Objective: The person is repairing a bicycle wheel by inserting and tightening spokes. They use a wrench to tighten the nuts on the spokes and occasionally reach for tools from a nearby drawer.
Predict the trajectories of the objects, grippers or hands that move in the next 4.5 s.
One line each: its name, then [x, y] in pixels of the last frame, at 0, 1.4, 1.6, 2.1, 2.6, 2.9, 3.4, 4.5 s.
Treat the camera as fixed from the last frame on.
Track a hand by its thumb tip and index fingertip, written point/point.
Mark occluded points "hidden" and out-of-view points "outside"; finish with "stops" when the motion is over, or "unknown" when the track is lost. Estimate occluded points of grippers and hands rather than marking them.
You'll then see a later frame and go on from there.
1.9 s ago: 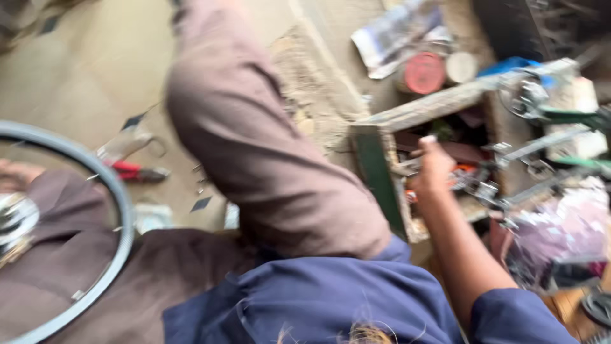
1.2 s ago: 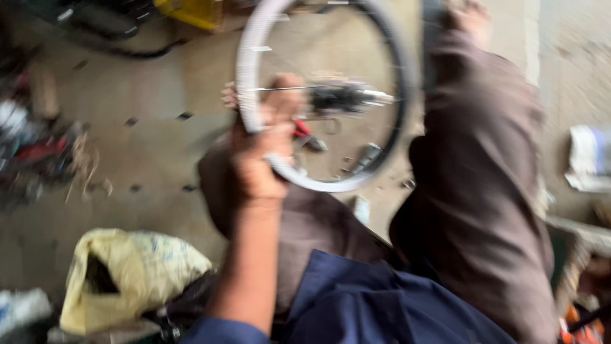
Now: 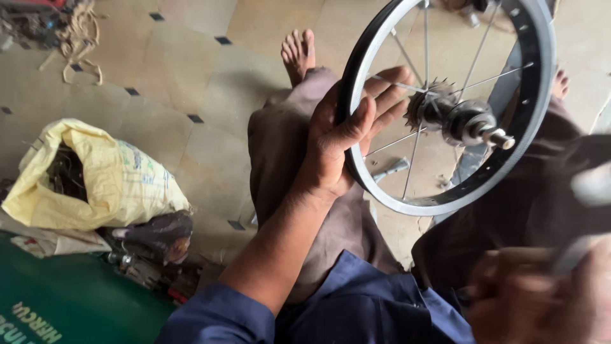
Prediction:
small bicycle wheel: [447, 105] [428, 104] [420, 102] [399, 82] [375, 66] [371, 65] [327, 59] [260, 80]
metal hook wrench: [582, 205] [503, 176] [381, 154] [433, 131] [384, 116] [368, 103] hidden [355, 134]
left hand: [367, 104]/[386, 80] [343, 97]/[359, 77] [338, 90]/[355, 71] [295, 56]/[318, 49] [272, 25]/[295, 24] [264, 18]/[291, 18] [250, 14]/[271, 8] [251, 35]/[238, 39]
right hand: [468, 244]/[489, 201] [446, 201]/[469, 170] [393, 193]/[402, 164] [406, 171]/[425, 147] [374, 145]/[386, 117] [345, 120]/[351, 83] [405, 128]/[432, 97] [370, 15]/[366, 19]

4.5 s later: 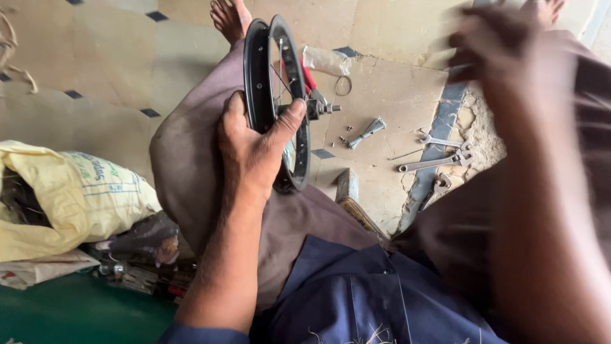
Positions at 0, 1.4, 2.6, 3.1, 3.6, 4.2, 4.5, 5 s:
small bicycle wheel: [279, 105] [322, 103] [322, 103] [322, 103] [322, 103] [322, 103] [322, 103] [354, 75]
bundle of silver spokes: [367, 133] [350, 117] [365, 126] [375, 129] [392, 128] [406, 108] stops
single silver spoke: hidden hidden hidden hidden [367, 100] [384, 109] [388, 91] [474, 11]
single silver spoke: hidden hidden hidden hidden [373, 98] [389, 112] [391, 96] hidden
left hand: [301, 101]/[277, 101] [316, 102]/[317, 100] [345, 104]/[344, 108] [347, 94]/[349, 99] [345, 80]/[347, 89] [354, 81]/[355, 88] [386, 84]/[384, 90] [353, 43]/[342, 38]
right hand: [457, 46]/[444, 46] [329, 126]/[344, 120] [355, 121]/[363, 117] [370, 124]/[374, 121] [393, 119]/[402, 128] [433, 88]/[437, 71] [388, 113]/[381, 105] [473, 13]/[453, 23]

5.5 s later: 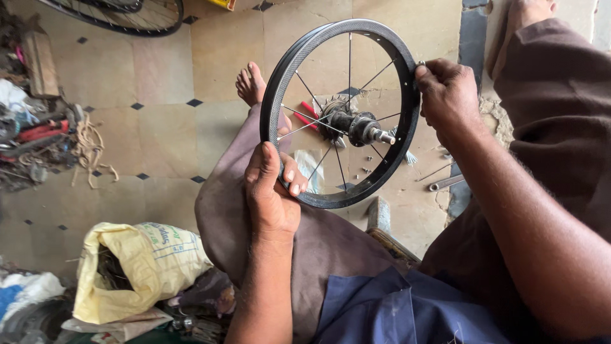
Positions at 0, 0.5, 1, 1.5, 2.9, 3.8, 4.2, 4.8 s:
small bicycle wheel: [341, 115] [340, 120] [328, 91] [333, 115] [366, 127] [370, 115] [374, 114] [390, 120]
single silver spoke: [421, 65] [406, 62] [402, 50] [360, 90] [419, 82] [401, 119] [378, 112] [383, 132]
single silver spoke: hidden hidden hidden [365, 83] [432, 95] [413, 123] [393, 148] hidden
left hand: [266, 146]/[284, 136] [303, 121]/[284, 117] [324, 97]/[304, 73] [346, 123]/[342, 116] [345, 122]/[334, 112] [356, 117]/[341, 106] [356, 116]/[344, 105] [369, 125]/[354, 112]
right hand: [420, 71]/[416, 75] [412, 67]/[411, 67] [402, 61]/[399, 51] [355, 88]/[353, 75] [431, 56]/[435, 52] [400, 108]/[401, 101] [377, 116]/[377, 113] [386, 101]/[381, 102]

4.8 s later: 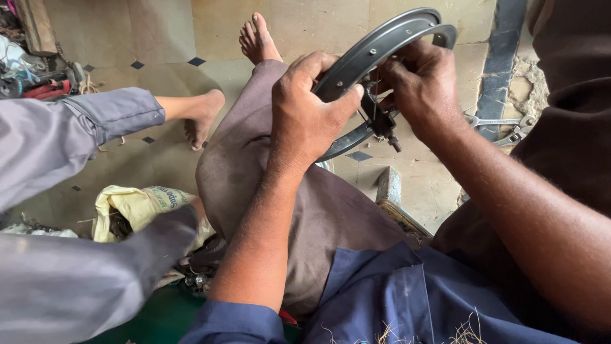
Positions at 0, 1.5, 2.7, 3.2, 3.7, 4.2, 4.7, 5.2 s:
small bicycle wheel: [380, 81] [395, 95] [409, 93] [403, 93] [402, 92] [385, 81] [361, 44] outside
single silver spoke: [376, 96] hidden hidden hidden hidden [402, 140] [402, 62] [390, 47]
single silver spoke: hidden hidden hidden hidden hidden [414, 93] [418, 76] [422, 56]
left hand: [355, 87]/[340, 72] [373, 101]/[359, 87] [386, 100]/[372, 85] [379, 101]/[364, 87] [378, 95]/[366, 80] [366, 78]/[347, 72] [342, 32]/[324, 31] [316, 15]/outside
right hand: [381, 59]/[376, 61] [386, 83]/[387, 79] [397, 77]/[398, 74] [385, 90]/[392, 77] [388, 93]/[391, 76] [391, 103]/[395, 96] [422, 74]/[426, 75] [386, 72]/[382, 50]

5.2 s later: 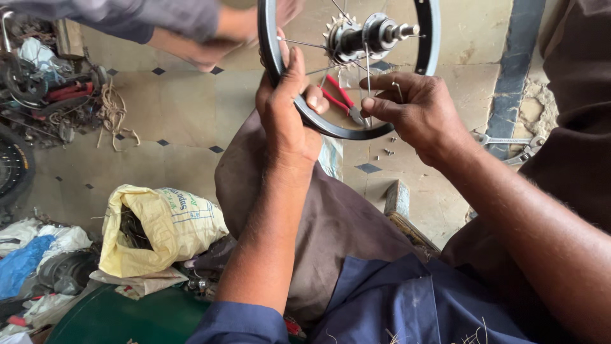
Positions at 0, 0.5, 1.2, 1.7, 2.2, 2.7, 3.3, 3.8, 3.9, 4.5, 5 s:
small bicycle wheel: [349, 40] [357, 25] [324, 73] [299, 146] [303, 157] [321, 157] [305, 165] [280, 180] [276, 185] [270, 228] [277, 171]
single silver spoke: [368, 81] [365, 66] [346, 112] [318, 180] [325, 202] [348, 221] [345, 216] [346, 224] [348, 224] [366, 244] [344, 219]
left hand: [295, 55]/[285, 30] [297, 54]/[282, 24] [295, 148]/[286, 151] [331, 252]/[329, 237] [323, 212]/[279, 159] [331, 214]/[296, 163] [340, 210]/[303, 166] [332, 234]/[302, 203] [329, 245]/[305, 216] [306, 270]/[357, 262] [325, 252]/[301, 218]
right hand: [364, 104]/[363, 83] [354, 95]/[360, 56] [347, 139]/[337, 90] [345, 203]/[314, 173] [356, 211]/[323, 185] [429, 102]/[438, 78] [372, 85]/[373, 99] [402, 122]/[406, 121] [403, 147]/[409, 145] [406, 159]/[411, 157] [391, 123]/[397, 124]

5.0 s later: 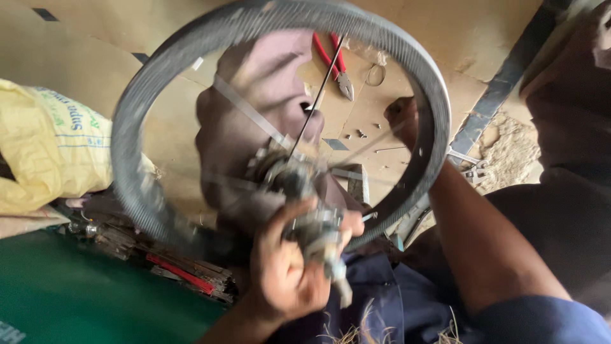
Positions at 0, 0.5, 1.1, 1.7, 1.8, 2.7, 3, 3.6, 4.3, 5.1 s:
small bicycle wheel: [282, 134] [292, 95] [279, 79] [201, 95] [225, 107] [188, 101] [195, 108] [198, 110] [169, 109] [208, 101]
single silver spoke: [361, 220] [358, 180] [338, 161] [307, 172] [309, 169] [300, 159] [302, 166] [315, 173] [279, 175] [314, 166]
left hand: [324, 252]/[306, 207] [339, 173]/[307, 113] [316, 158]/[261, 91] [285, 173]/[201, 123] [289, 169]/[213, 119] [285, 163]/[218, 121] [302, 163]/[209, 129] [305, 169]/[230, 126] [277, 168]/[186, 140] [299, 173]/[246, 126]
right hand: [378, 104]/[383, 107] [393, 175]/[391, 168] [383, 172]/[387, 163] [381, 142]/[384, 129] [380, 144]/[383, 133] [358, 148]/[358, 136] [360, 157]/[359, 144] [377, 122]/[376, 118] [394, 144]/[388, 133] [388, 131]/[385, 126]

